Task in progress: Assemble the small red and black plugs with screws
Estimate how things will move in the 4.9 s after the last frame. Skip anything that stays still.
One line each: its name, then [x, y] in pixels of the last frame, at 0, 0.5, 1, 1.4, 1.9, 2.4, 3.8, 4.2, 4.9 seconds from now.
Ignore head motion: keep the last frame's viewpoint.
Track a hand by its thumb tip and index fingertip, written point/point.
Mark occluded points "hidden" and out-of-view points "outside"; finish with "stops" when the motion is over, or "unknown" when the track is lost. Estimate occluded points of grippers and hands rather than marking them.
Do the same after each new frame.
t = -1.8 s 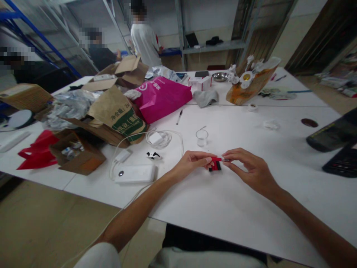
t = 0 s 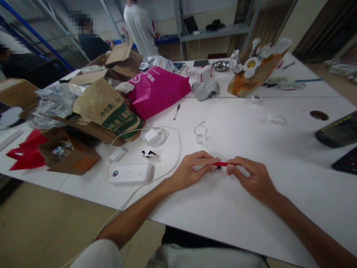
red banana plug: [221, 165] [220, 163] [221, 162] [221, 163] [221, 164] [220, 164] [187, 127] [197, 129] [202, 142]
left hand: [216, 168]/[224, 160] [215, 166]/[222, 159] [215, 166]/[222, 159] [215, 166]/[222, 159] [216, 166]/[220, 160] [215, 166]/[219, 162] [193, 132]/[190, 118] [199, 126]/[199, 126] [206, 146]/[206, 144]
right hand: [228, 166]/[227, 169] [227, 167]/[227, 168] [227, 167]/[226, 165] [227, 168]/[226, 165] [228, 167]/[227, 169] [228, 168]/[228, 169] [244, 168]/[245, 156] [247, 164]/[247, 166] [251, 155]/[251, 156]

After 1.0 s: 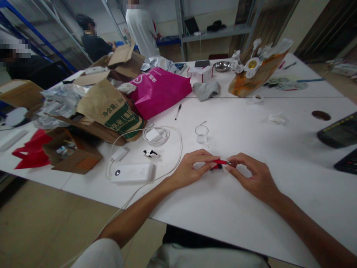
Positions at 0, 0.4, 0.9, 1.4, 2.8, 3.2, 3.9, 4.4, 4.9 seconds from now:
red banana plug: [222, 162] [222, 162] [222, 164] [221, 163] [189, 127] [198, 129] [203, 141] [202, 135] [202, 135]
black banana plug: [210, 165] [210, 165] [210, 165] [210, 165] [210, 165] [210, 165] [210, 165] [210, 165] [205, 143]
small metal screw: hidden hidden hidden hidden hidden hidden [250, 154] [244, 156] [239, 157]
left hand: [216, 165]/[223, 159] [216, 165]/[223, 159] [217, 165]/[221, 160] [216, 166]/[220, 161] [194, 132]/[191, 118] [201, 126]/[200, 126] [207, 146]/[207, 143] [216, 180]/[213, 161] [210, 155]/[208, 136]
right hand: [228, 167]/[228, 164] [228, 167]/[228, 164] [229, 167]/[229, 168] [229, 167]/[229, 168] [245, 168]/[246, 156] [248, 164]/[249, 166] [253, 155]/[252, 155] [246, 157]/[246, 156] [241, 160]/[239, 157]

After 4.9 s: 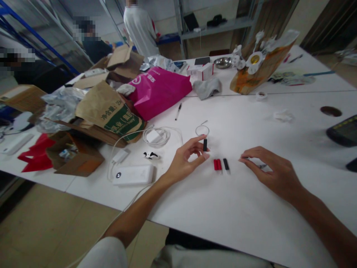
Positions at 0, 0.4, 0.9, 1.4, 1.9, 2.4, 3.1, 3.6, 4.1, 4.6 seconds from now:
black banana plug: [205, 144] [208, 147] [223, 166] [225, 168] stops
small metal screw: [242, 159] [237, 160] [236, 166] [234, 168] [234, 170] [234, 171] [234, 170] [234, 172] [233, 172] hidden
left hand: [210, 157]/[208, 137] [209, 155]/[212, 141] [221, 170]/[225, 163] [222, 172]/[225, 165] [222, 173]/[225, 166] [221, 175]/[228, 170] stops
right hand: [243, 162]/[241, 159] [241, 163]/[237, 160] [237, 169]/[235, 166] [235, 171]/[232, 168] [233, 173]/[231, 170] [233, 173]/[233, 174] [233, 173]/[230, 171] [232, 174]/[230, 174] [231, 175]/[228, 172] [233, 173]/[231, 175]

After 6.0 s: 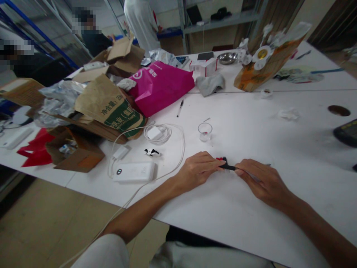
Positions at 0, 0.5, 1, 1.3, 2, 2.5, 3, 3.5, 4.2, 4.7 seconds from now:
black banana plug: [229, 167] [229, 168] [229, 166] [229, 166] [202, 118] [201, 126] [202, 134] stops
red banana plug: [218, 159] [218, 159] [218, 159] [218, 159] [218, 159] [218, 159] [218, 159] [218, 159] [218, 155] [215, 147]
small metal screw: hidden hidden hidden hidden hidden hidden [263, 153] [261, 149] [259, 147] [256, 147]
left hand: [221, 170]/[229, 164] [223, 171]/[229, 165] [222, 169]/[228, 163] [223, 169]/[228, 163] [208, 122]/[207, 118] [202, 126]/[203, 124] [201, 140]/[205, 139] [224, 178]/[222, 157] [224, 170]/[221, 150] [221, 156]/[221, 141]
right hand: [238, 172]/[235, 174] [238, 170]/[241, 181] [239, 168]/[242, 184] [239, 166]/[243, 185] [260, 163]/[261, 156] [262, 167]/[262, 169] [265, 156]/[265, 155] [264, 152]/[263, 152] [260, 151]/[259, 147] [259, 151]/[258, 147]

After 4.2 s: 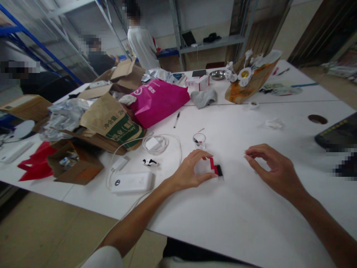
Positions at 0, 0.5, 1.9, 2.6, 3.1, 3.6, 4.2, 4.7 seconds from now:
red banana plug: [212, 163] [209, 155] [223, 170] [224, 170] [224, 171] [224, 172] [224, 173] [221, 172]
small metal screw: [247, 155] [244, 155] [230, 171] [230, 170] [230, 171] [230, 172] [230, 174] [227, 174]
left hand: [217, 177]/[214, 158] [213, 164]/[213, 150] [219, 171]/[222, 167] [218, 174]/[224, 168] stops
right hand: [248, 158]/[247, 155] [247, 159]/[246, 154] [231, 175]/[227, 170] [231, 174]/[226, 170] [230, 173]/[229, 177] [230, 175]/[229, 176] stops

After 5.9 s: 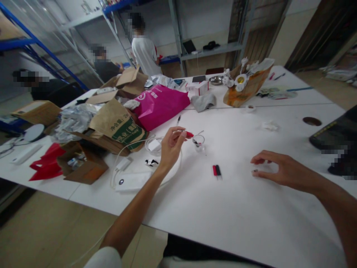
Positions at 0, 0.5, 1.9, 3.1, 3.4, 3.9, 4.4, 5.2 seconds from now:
red banana plug: [189, 135] [197, 138] [199, 141] stops
red banana plug: [215, 170] [215, 170] [213, 169] [221, 166] stops
small metal screw: hidden hidden [237, 160] [228, 166] [229, 167] [227, 168] stops
left hand: [187, 133]/[186, 131] [196, 135]/[198, 133] [218, 180]/[217, 164] [217, 168]/[221, 164] stops
right hand: [253, 173]/[253, 165] [250, 169]/[252, 169] [239, 161]/[238, 159] [229, 170]/[227, 166] [229, 171]/[227, 167] [229, 172]/[226, 167] [229, 172]/[226, 168] [228, 172]/[226, 172]

